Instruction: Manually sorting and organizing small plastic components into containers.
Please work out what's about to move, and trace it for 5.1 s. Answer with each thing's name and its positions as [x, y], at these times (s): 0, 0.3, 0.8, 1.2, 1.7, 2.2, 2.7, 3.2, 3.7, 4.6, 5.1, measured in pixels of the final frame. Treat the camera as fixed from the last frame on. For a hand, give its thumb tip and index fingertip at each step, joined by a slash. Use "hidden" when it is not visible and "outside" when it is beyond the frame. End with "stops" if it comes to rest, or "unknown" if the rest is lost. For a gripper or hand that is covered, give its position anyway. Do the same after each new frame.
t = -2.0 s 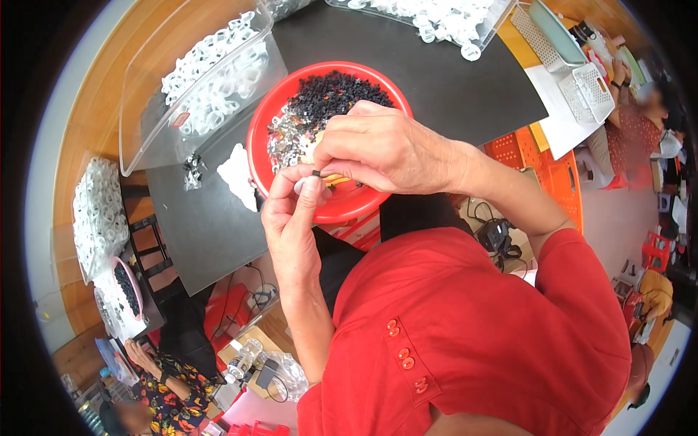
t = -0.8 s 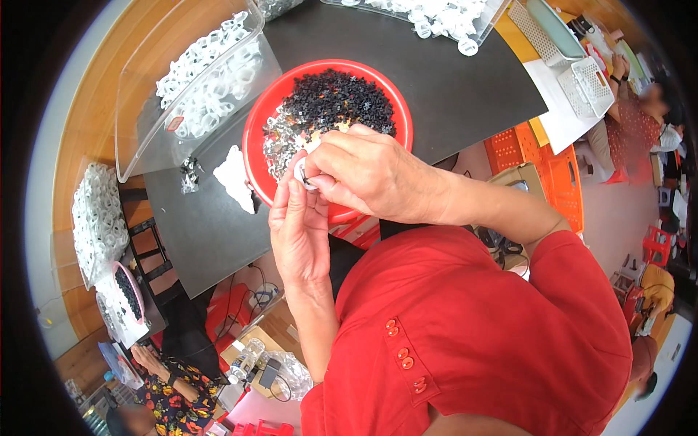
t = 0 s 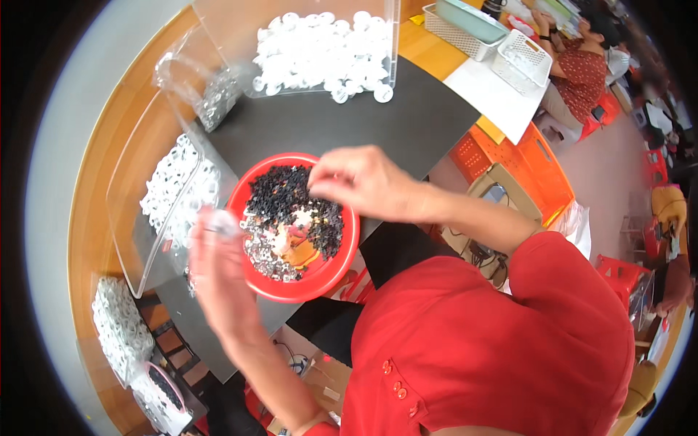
white round plastic cap: [383, 94] [383, 94] [335, 157] [258, 276] [272, 291] [281, 294] [275, 285] [272, 278] [268, 271] stops
left hand: [208, 234]/[203, 215] [162, 231]/[176, 205] [298, 232]/[292, 208] [256, 286]/[248, 265] [263, 294]/[258, 276] [267, 285]/[271, 277] [276, 269]/[275, 265] [278, 272]/[274, 272] [266, 277]/[254, 250] [274, 277]/[257, 255] [262, 277]/[253, 250]
right hand: [320, 190]/[322, 184] [403, 82]/[413, 77] [339, 143]/[343, 147] [272, 249]/[278, 246] [300, 240]/[300, 230] [290, 247]/[288, 237] [272, 258]/[278, 265] [286, 262]/[278, 255] [282, 261]/[285, 248] [287, 271]/[276, 268] [270, 258]/[271, 255]

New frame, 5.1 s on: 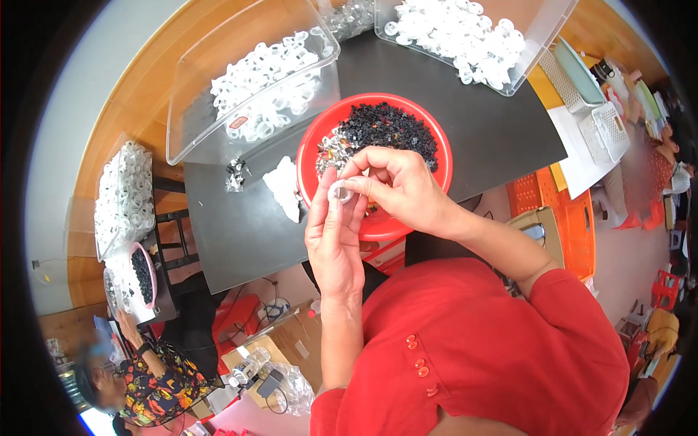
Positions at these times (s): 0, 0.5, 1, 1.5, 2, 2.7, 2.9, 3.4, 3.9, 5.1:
white round plastic cap: [341, 193] [339, 195] [319, 206] [336, 207] [339, 207] hidden hidden hidden hidden [302, 243]
small metal clip: [341, 193] [339, 194] [319, 206] hidden hidden hidden hidden hidden hidden hidden
left hand: [333, 198]/[328, 170] [333, 195]/[330, 173] [311, 208]/[308, 186] [342, 202]/[336, 186] [356, 195]/[350, 188] [352, 186]/[357, 183] [332, 202]/[337, 201] [307, 220]/[312, 217] [291, 240]/[295, 236] [286, 249]/[292, 221]
right hand: [352, 183]/[350, 181] [358, 183]/[355, 179] [402, 147]/[403, 144] [387, 168]/[390, 163] [364, 193]/[363, 200] [376, 182]/[365, 180] [354, 191]/[345, 189] [324, 205]/[319, 200] [303, 224]/[299, 219] [314, 232]/[307, 229]

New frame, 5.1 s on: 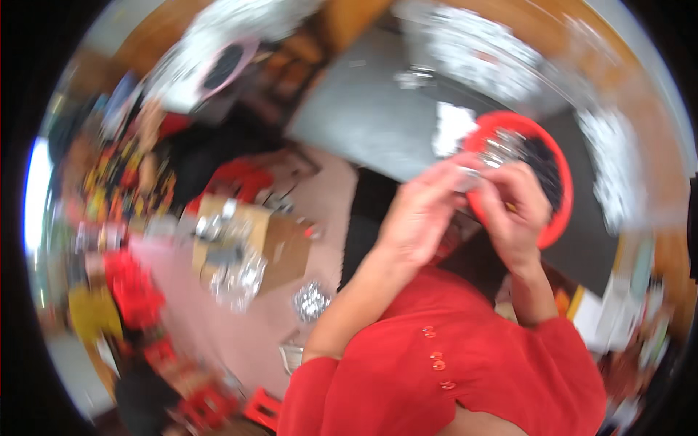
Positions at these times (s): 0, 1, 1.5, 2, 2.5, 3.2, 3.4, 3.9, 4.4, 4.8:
white round plastic cap: [468, 179] [500, 179] [493, 178] [499, 176] [559, 108] hidden hidden hidden hidden hidden
white round plastic cap: hidden hidden hidden hidden hidden hidden hidden [590, 221] [589, 219] [575, 211]
left hand: [456, 170]/[472, 157] [487, 179]/[492, 160] [484, 181]/[487, 164] [488, 179]/[485, 149] [452, 387]/[465, 388] [467, 364]/[471, 362] [463, 361]/[467, 359] [457, 358]/[456, 353] [463, 297]/[446, 281] [524, 217]/[528, 203]
right hand: [485, 182]/[488, 175] [510, 195]/[518, 191] [507, 196]/[509, 193] [515, 183]/[514, 182] [555, 112]/[565, 101] [609, 194]/[610, 179] [608, 195]/[609, 179] [606, 205]/[607, 190] [600, 221]/[603, 214] [588, 219]/[590, 207]

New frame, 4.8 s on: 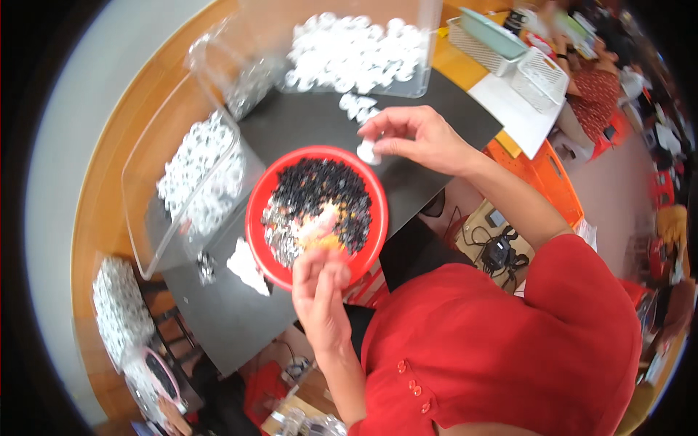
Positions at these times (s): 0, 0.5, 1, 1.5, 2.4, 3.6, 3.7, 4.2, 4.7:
white round plastic cap: [370, 152] [317, 255] [314, 258] [274, 283] [298, 264] [291, 268] [293, 267] [307, 273] [292, 275]
left hand: [328, 269]/[319, 250] [305, 265]/[303, 260] [303, 273]/[291, 251] [268, 300]/[257, 277] [291, 273]/[283, 258] [287, 263]/[278, 250] [291, 262]/[281, 251] [291, 259]/[299, 256] [287, 261]/[290, 261]
right hand: [381, 143]/[370, 132] [320, 244]/[314, 240] [303, 253]/[296, 252] [312, 224]/[307, 219] [294, 237]/[297, 237] [302, 246]/[307, 242] [300, 247]/[303, 244] [296, 240]/[303, 250] [298, 242]/[305, 254]

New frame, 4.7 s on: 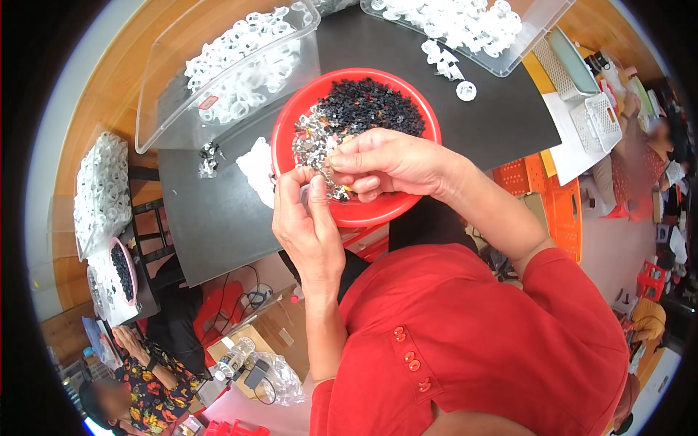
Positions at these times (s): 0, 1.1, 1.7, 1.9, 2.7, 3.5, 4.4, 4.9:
white round plastic cap: [308, 196] [313, 193] [330, 194] [326, 195] [309, 199] stops
left hand: [313, 177]/[314, 178] [321, 166]/[326, 161] [320, 170]/[334, 166] [317, 169]/[325, 165] [310, 169]/[313, 159] [319, 166]/[316, 157] [311, 170]/[322, 169] [314, 169]/[316, 165]
right hand: [337, 158]/[338, 175] [340, 152]/[338, 157] [334, 140]/[350, 156] [333, 145]/[345, 152] [331, 152]/[337, 177] [332, 143]/[337, 170] [339, 174]/[339, 159] [333, 161]/[340, 174]

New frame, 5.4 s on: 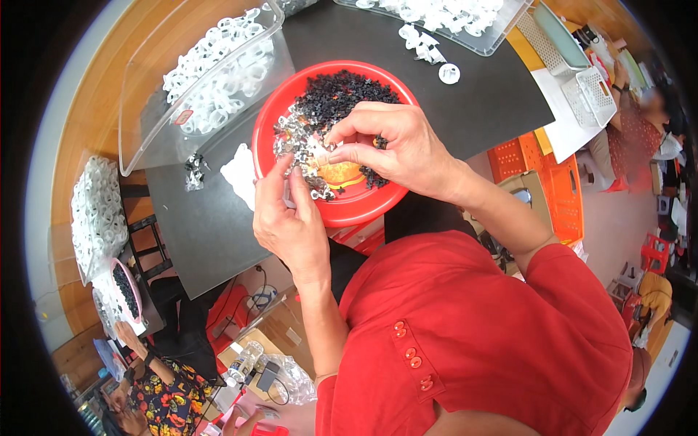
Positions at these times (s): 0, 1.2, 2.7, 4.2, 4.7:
white round plastic cap: [290, 194] [296, 202] [307, 180] [279, 189] [290, 188]
small metal clip: [321, 159] [311, 166] [306, 179] [281, 190] hidden
left hand: [291, 170]/[286, 162] [305, 171]/[307, 168] [303, 192]/[293, 171] [273, 195]/[263, 170] [286, 188]/[279, 171]
right hand: [340, 157]/[339, 143] [329, 170]/[332, 160] [332, 180]/[329, 170] [363, 127]/[361, 124] [329, 141]/[327, 135]

